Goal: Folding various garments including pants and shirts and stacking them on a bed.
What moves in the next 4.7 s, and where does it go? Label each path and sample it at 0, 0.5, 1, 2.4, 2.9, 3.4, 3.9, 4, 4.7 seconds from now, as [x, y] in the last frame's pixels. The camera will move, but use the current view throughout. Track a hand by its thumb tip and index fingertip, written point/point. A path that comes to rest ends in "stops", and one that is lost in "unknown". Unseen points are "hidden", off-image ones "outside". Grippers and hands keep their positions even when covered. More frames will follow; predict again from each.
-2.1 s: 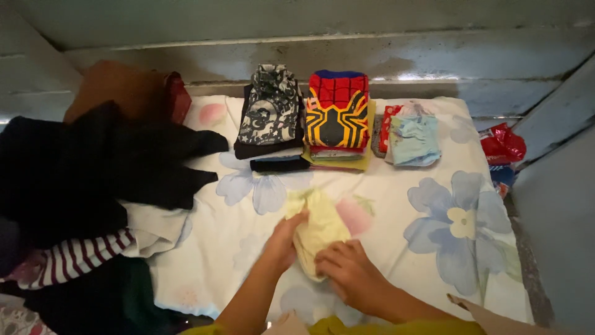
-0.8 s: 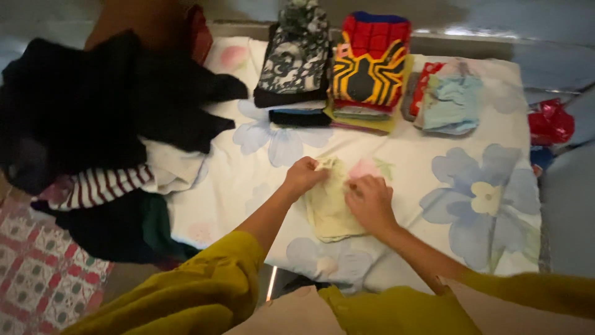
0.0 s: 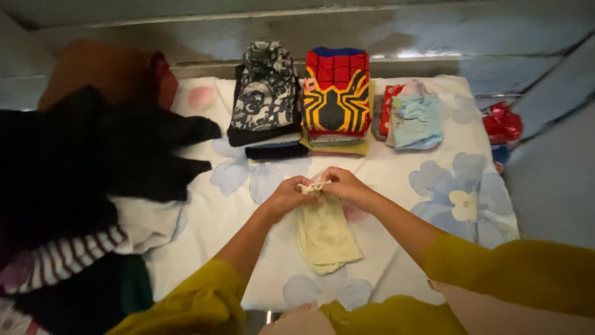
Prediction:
pale yellow shorts: [325, 231] [362, 169] [412, 148] [424, 92] [429, 98] stops
navy pants with pink dotted waistband: [9, 261] [9, 261] [9, 261] [9, 261] [9, 261] outside outside outside outside
left hand: [318, 200]/[317, 189] [351, 168]/[341, 148] [404, 123]/[413, 126] [401, 159]/[396, 150] [175, 196]/[181, 192] [26, 215]/[26, 208] outside outside outside
right hand: [323, 187]/[324, 184] [362, 166]/[361, 153] [426, 113]/[425, 107] [381, 104]/[384, 82] [157, 184]/[145, 136] [92, 158]/[83, 140] [46, 181]/[56, 165] outside outside

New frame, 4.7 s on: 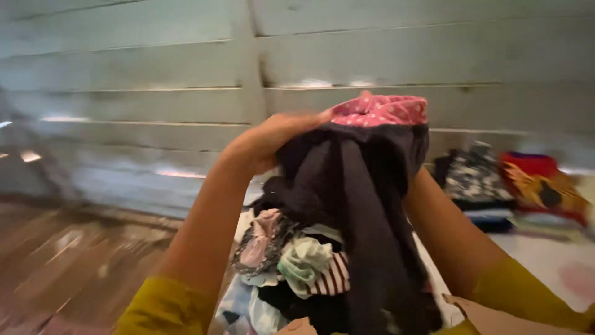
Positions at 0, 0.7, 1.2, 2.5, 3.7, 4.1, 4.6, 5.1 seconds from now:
navy pants with pink dotted waistband: [367, 191] [435, 263] outside outside outside outside outside [585, 313]
left hand: [325, 112]/[317, 110] [406, 203]/[404, 180] [564, 208]/[553, 173] [514, 291]/[503, 299] outside [495, 326]/outside [476, 296]/[474, 308] [480, 330]/[451, 332]
right hand: [374, 94]/[334, 109] [552, 243]/[573, 237] outside [494, 218]/[500, 200] outside outside outside outside

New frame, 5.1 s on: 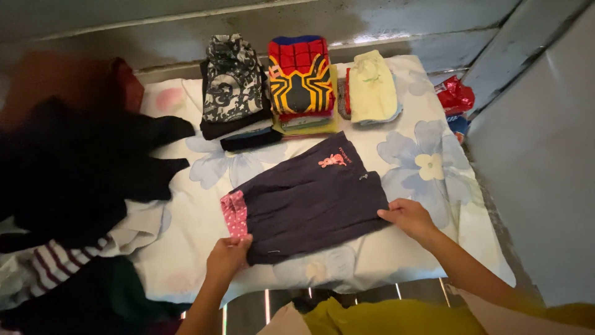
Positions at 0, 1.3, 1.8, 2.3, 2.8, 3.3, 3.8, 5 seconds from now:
navy pants with pink dotted waistband: [305, 203] [298, 189] [305, 213] [298, 220] [309, 218] [302, 208] [299, 208] [305, 206]
left hand: [247, 234]/[232, 240] [220, 252]/[218, 245] [247, 272]/[241, 273] [241, 219]/[225, 218] [232, 209]/[223, 217] [217, 192]/[196, 201] [226, 198]/[196, 202] [238, 186]/[233, 203]
right hand: [381, 213]/[388, 217] [395, 191]/[397, 184] [390, 216]/[392, 203] [366, 163]/[362, 165] [340, 133]/[344, 136] [341, 132]/[343, 134] [340, 137]/[341, 131] [340, 147]/[352, 154]

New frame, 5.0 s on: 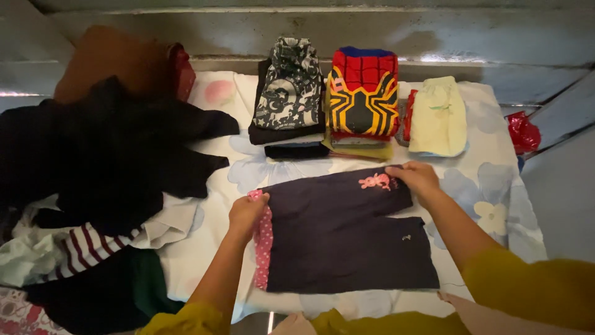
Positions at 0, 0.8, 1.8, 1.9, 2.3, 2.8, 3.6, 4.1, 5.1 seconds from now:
navy pants with pink dotted waistband: [337, 233] [332, 223] [350, 251] [345, 248] [339, 226] [347, 234] [357, 238] [362, 253] [347, 265]
left hand: [269, 198]/[260, 214] [274, 192]/[253, 191] [361, 247]/[352, 237] [304, 202]/[278, 204] [285, 174]/[278, 181] [287, 232]/[269, 231] [306, 257]/[292, 239] [274, 280]/[288, 272] outside
right hand: [386, 174]/[398, 183] [393, 173]/[400, 164] [408, 205]/[421, 194] [406, 190]/[414, 178] [403, 177]/[409, 172] [394, 205]/[400, 179] [399, 304]/[408, 286] outside [423, 334]/[419, 319]

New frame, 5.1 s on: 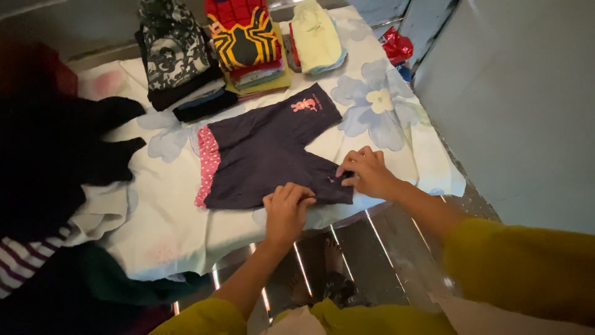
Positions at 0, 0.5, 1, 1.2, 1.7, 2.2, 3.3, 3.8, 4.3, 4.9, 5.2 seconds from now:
navy pants with pink dotted waistband: [270, 156] [273, 154] [275, 155] [273, 147] [277, 129] [274, 120] [270, 98] [273, 128] [271, 134] stops
left hand: [315, 200]/[311, 196] [321, 210]/[318, 203] [213, 211]/[218, 191] [218, 197]/[217, 183] [211, 133]/[199, 137] [225, 116]/[213, 106] [215, 145]/[219, 128] [253, 141]/[249, 127] [261, 148]/[248, 132] [267, 150]/[249, 130] [258, 153]/[238, 135]
right hand: [345, 189]/[338, 178] [358, 158]/[368, 160] [358, 196]/[351, 185] [364, 157]/[361, 151] [324, 84]/[327, 80] [303, 89]/[300, 76] [344, 101]/[338, 87] [286, 119]/[280, 101] [275, 132]/[271, 106] [271, 125]/[271, 100] [300, 121]/[294, 99]

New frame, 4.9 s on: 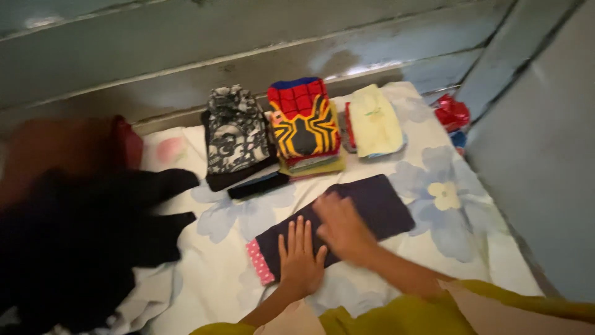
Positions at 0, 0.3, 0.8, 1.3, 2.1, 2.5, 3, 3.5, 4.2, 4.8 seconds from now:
navy pants with pink dotted waistband: [327, 228] [327, 228] [343, 224] [366, 213] [359, 208] [370, 205] [369, 209] [372, 209] [322, 264] [243, 97]
left hand: [323, 247]/[305, 221] [313, 253]/[294, 229] [283, 250]/[273, 266] [349, 201]/[348, 206] [326, 203]/[323, 195] [325, 202]/[321, 195] [376, 229]/[352, 195] [345, 201]/[327, 181] [292, 274]/[291, 281] [219, 97]/[201, 93]
right hand: [330, 223]/[332, 196] [362, 220]/[357, 194] [303, 272]/[292, 232] [340, 223]/[348, 208] [370, 217]/[390, 194] [361, 250]/[361, 241] [380, 219]/[376, 195] [381, 227]/[379, 244] [342, 252]/[329, 239] [262, 106]/[268, 82]

